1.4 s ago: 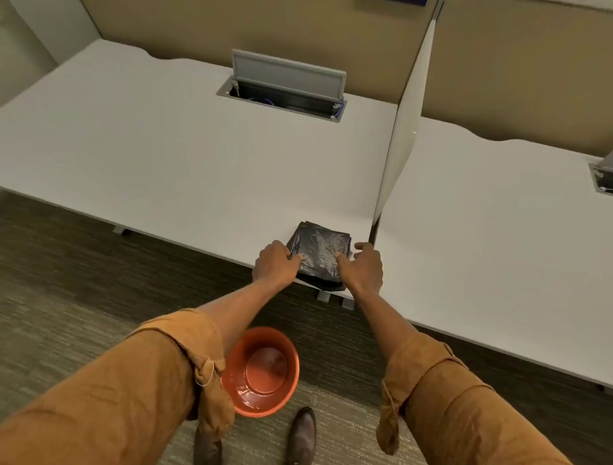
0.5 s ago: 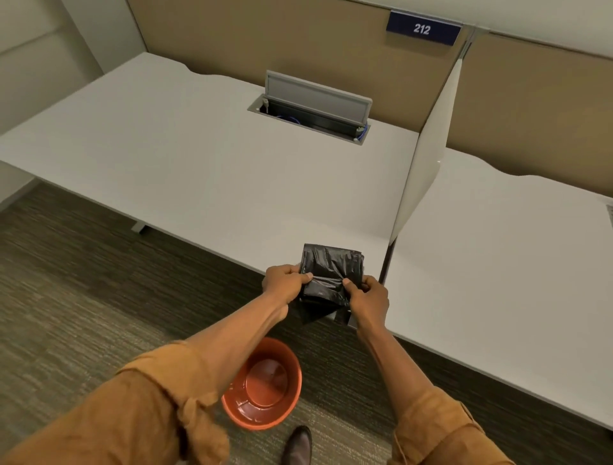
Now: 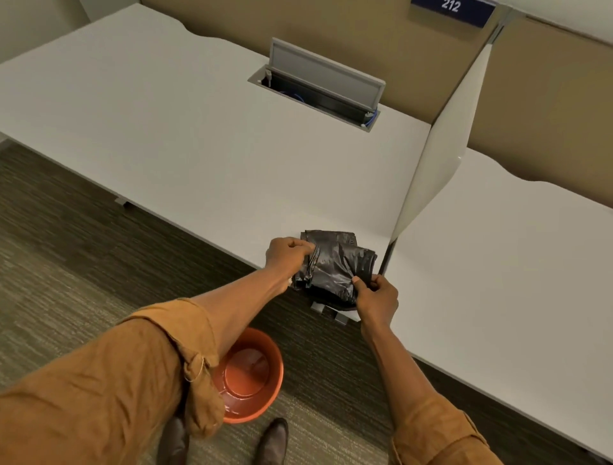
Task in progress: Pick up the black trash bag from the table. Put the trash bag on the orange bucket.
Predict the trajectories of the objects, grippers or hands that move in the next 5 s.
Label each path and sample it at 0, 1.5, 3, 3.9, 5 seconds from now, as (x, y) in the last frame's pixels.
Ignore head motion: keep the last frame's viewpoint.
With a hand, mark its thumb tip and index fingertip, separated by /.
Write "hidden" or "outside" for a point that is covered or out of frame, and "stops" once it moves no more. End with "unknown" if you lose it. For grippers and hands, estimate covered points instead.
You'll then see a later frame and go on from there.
black trash bag: (339, 268) (367, 269) (186, 319) (75, 375) outside
stack of folded black trash bags: (326, 268) (326, 281) (332, 279) stops
left hand: (311, 250)/(312, 249) (316, 264)/(311, 255) (131, 319)/(136, 320) (60, 355)/(70, 359) (143, 435)/(151, 431)
right hand: (356, 277)/(359, 278) (382, 288)/(389, 292) (263, 328)/(249, 321) (106, 391)/(106, 395) (167, 446)/(178, 414)

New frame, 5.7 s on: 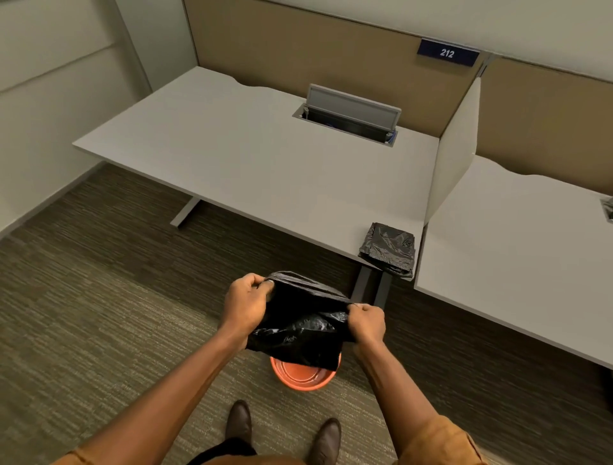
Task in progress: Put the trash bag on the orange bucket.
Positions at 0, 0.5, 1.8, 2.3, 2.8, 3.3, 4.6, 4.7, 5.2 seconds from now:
black trash bag: (302, 321) (288, 316) (287, 361) (293, 343) (305, 331) (313, 338) (300, 366) stops
left hand: (270, 281)/(274, 287) (219, 293)/(216, 293) (219, 334)/(231, 327) (215, 312)/(217, 321) (230, 322)/(235, 318) (260, 315)/(269, 319) (260, 355)/(265, 358) (259, 360)/(264, 364) (263, 352)/(271, 353)
right hand: (351, 311)/(344, 313) (331, 289)/(333, 301) (363, 352)/(364, 353) (373, 315)/(376, 324) (384, 337)/(384, 349) (375, 340)/(372, 354) (345, 373)/(337, 381) (345, 379)/(337, 382) (347, 382)/(341, 382)

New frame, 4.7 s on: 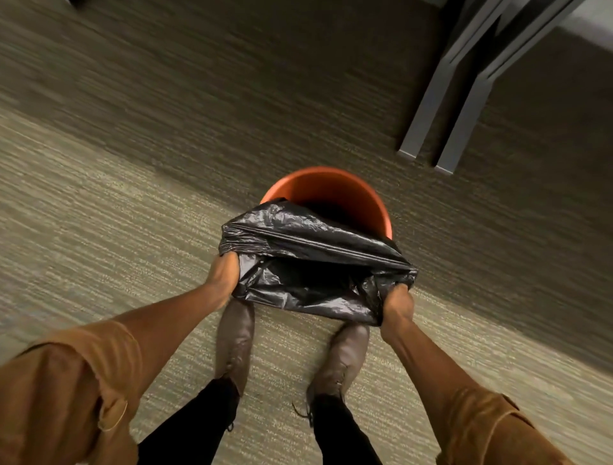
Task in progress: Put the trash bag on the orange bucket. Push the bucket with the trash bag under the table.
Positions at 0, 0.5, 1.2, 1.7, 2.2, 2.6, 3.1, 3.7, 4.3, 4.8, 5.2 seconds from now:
black trash bag: (316, 265) (320, 258) (323, 245) (323, 240) (324, 239) (324, 245) (321, 237) stops
left hand: (236, 252)/(249, 257) (244, 237)/(260, 238) (247, 199)/(252, 197) (267, 177)/(267, 172) (287, 173)/(280, 172) (265, 191)/(259, 189) (287, 172)/(265, 193) (306, 246)/(295, 214) (304, 290)/(278, 261) (330, 291)/(307, 264) (319, 268)/(301, 252)
right hand: (397, 285)/(380, 289) (397, 286)/(384, 283) (402, 233)/(402, 235) (390, 206)/(390, 203) (379, 204)/(386, 204) (387, 208)/(387, 216) (371, 194)/(385, 199) (351, 228)/(370, 203) (328, 278)/(340, 254) (303, 234)/(307, 209) (319, 238)/(320, 222)

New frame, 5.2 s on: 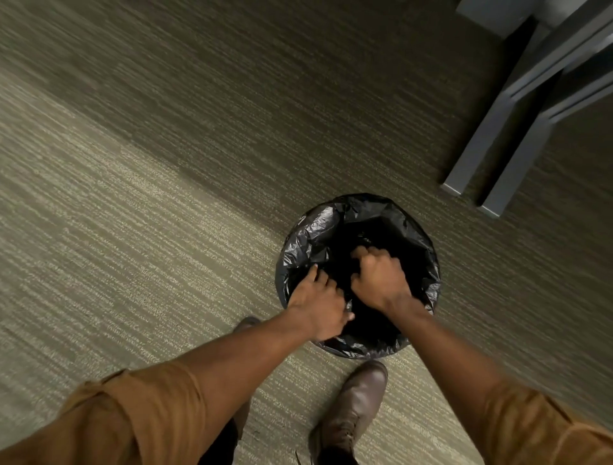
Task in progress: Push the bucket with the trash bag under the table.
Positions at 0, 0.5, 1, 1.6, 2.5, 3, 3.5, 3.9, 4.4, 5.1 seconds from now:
left hand: (352, 313)/(331, 287) (341, 288)/(330, 269) (303, 281)/(261, 283) (304, 301)/(297, 306) (313, 292)/(298, 315) (313, 310)/(302, 319) (311, 322)/(317, 316) (305, 291)/(271, 286) (290, 266)/(285, 247) (318, 326)/(302, 321)
right hand: (356, 277)/(357, 258) (364, 297)/(373, 294) (400, 329)/(416, 346) (380, 332)/(369, 332) (431, 335)/(414, 335) (418, 323)/(418, 328) (349, 347)/(358, 339) (399, 321)/(419, 324) (411, 304)/(424, 298) (424, 294)/(440, 283)

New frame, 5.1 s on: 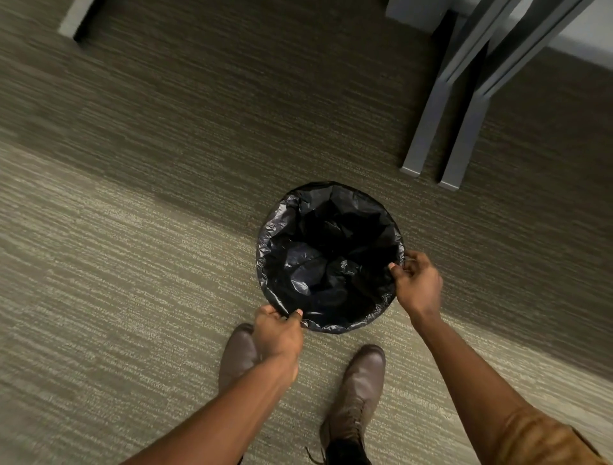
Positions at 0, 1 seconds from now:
black trash bag: (329, 257) (378, 152)
orange bucket: (329, 257) (378, 153)
left hand: (299, 309)/(284, 309) (312, 165)/(306, 160)
right hand: (392, 264)/(407, 252) (411, 205)/(422, 205)

